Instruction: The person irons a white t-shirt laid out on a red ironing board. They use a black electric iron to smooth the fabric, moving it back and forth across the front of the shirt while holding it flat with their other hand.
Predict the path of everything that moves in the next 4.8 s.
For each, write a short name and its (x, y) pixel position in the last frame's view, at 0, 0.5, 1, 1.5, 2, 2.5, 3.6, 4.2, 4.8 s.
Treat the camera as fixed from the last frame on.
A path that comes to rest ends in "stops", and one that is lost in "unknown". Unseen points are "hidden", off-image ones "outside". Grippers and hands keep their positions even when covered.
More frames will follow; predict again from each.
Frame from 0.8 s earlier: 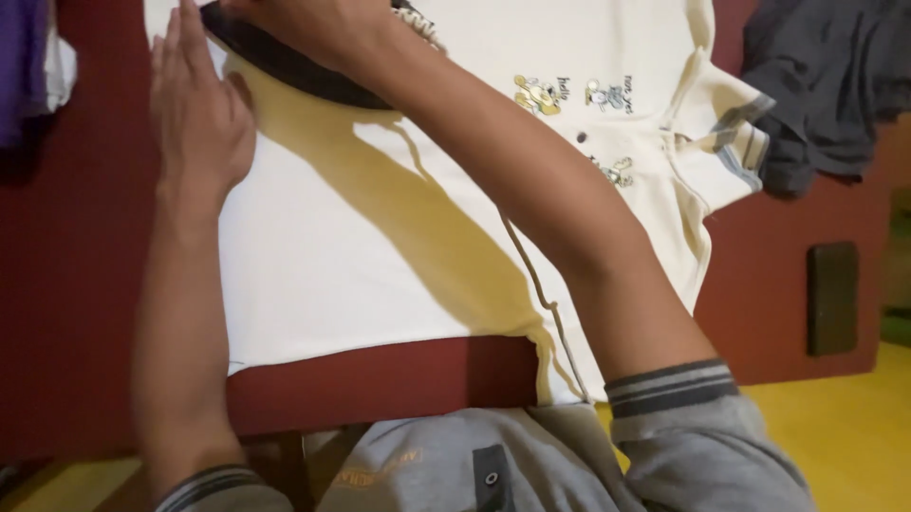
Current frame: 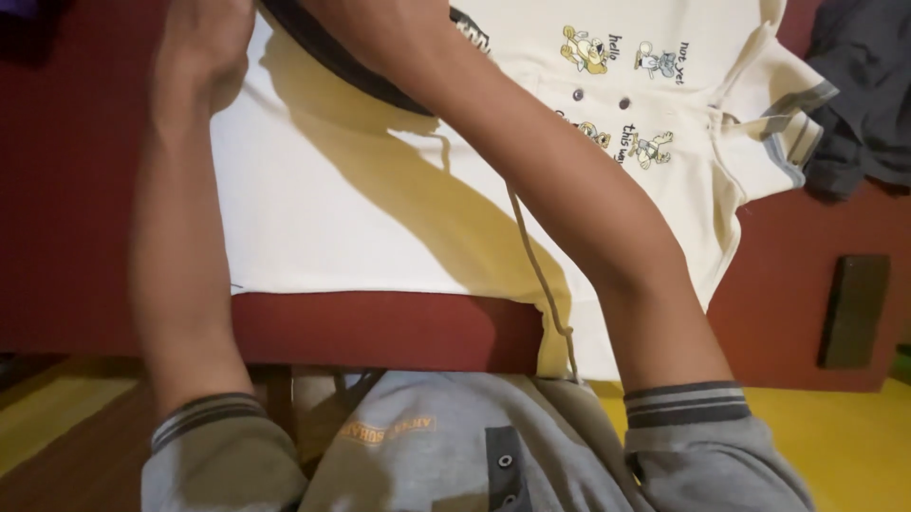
black electric iron: hidden (377, 233) (432, 237) (497, 248) (599, 237) (634, 229) (683, 220) (663, 224) (672, 211)

